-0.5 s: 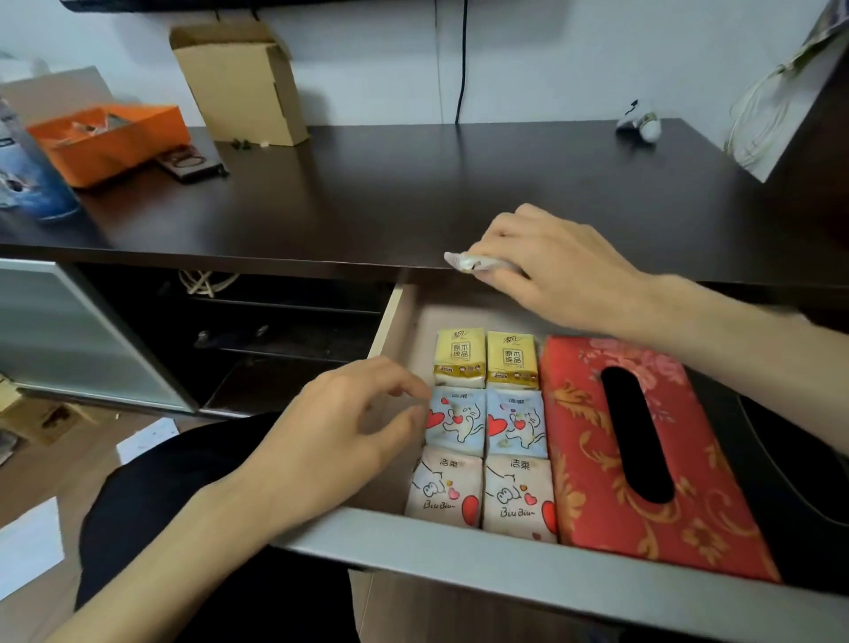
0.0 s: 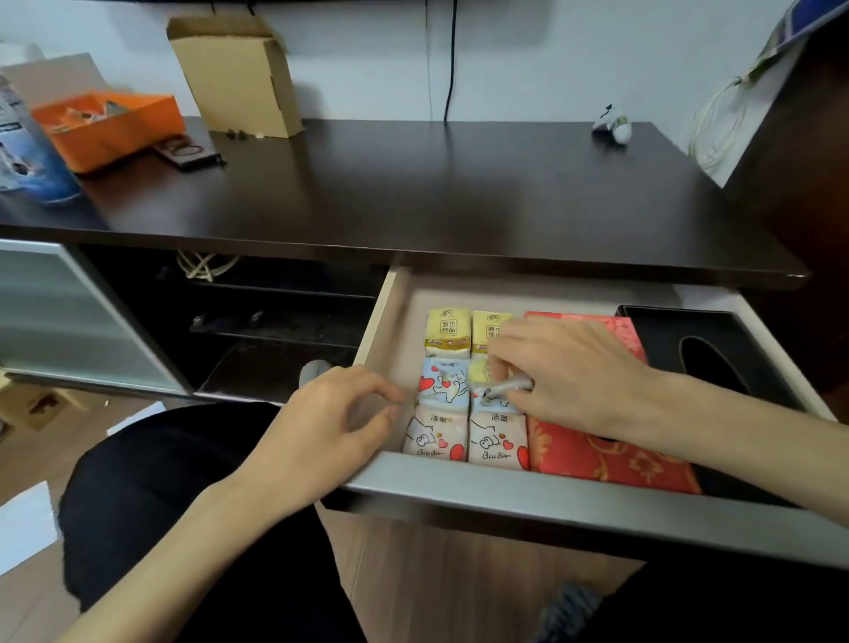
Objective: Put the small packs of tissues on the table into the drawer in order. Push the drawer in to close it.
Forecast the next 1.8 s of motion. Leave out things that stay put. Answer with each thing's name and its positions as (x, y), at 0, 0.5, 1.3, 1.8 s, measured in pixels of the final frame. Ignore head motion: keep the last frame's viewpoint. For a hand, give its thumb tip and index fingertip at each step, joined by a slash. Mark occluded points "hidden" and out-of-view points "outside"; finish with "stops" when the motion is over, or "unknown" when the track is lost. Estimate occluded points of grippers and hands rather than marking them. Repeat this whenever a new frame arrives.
small yellow tissue pack: (495, 379) (532, 279) stops
wooden drawer with silver handle: (584, 414) (576, 413) (585, 354) (567, 328)
left hand: (392, 413)/(404, 402) (435, 481)/(423, 432) (456, 381)/(427, 349) (425, 391)/(401, 334)
right hand: (508, 388)/(506, 380) (505, 427)/(506, 413) (582, 389)/(591, 344) (636, 418)/(680, 366)

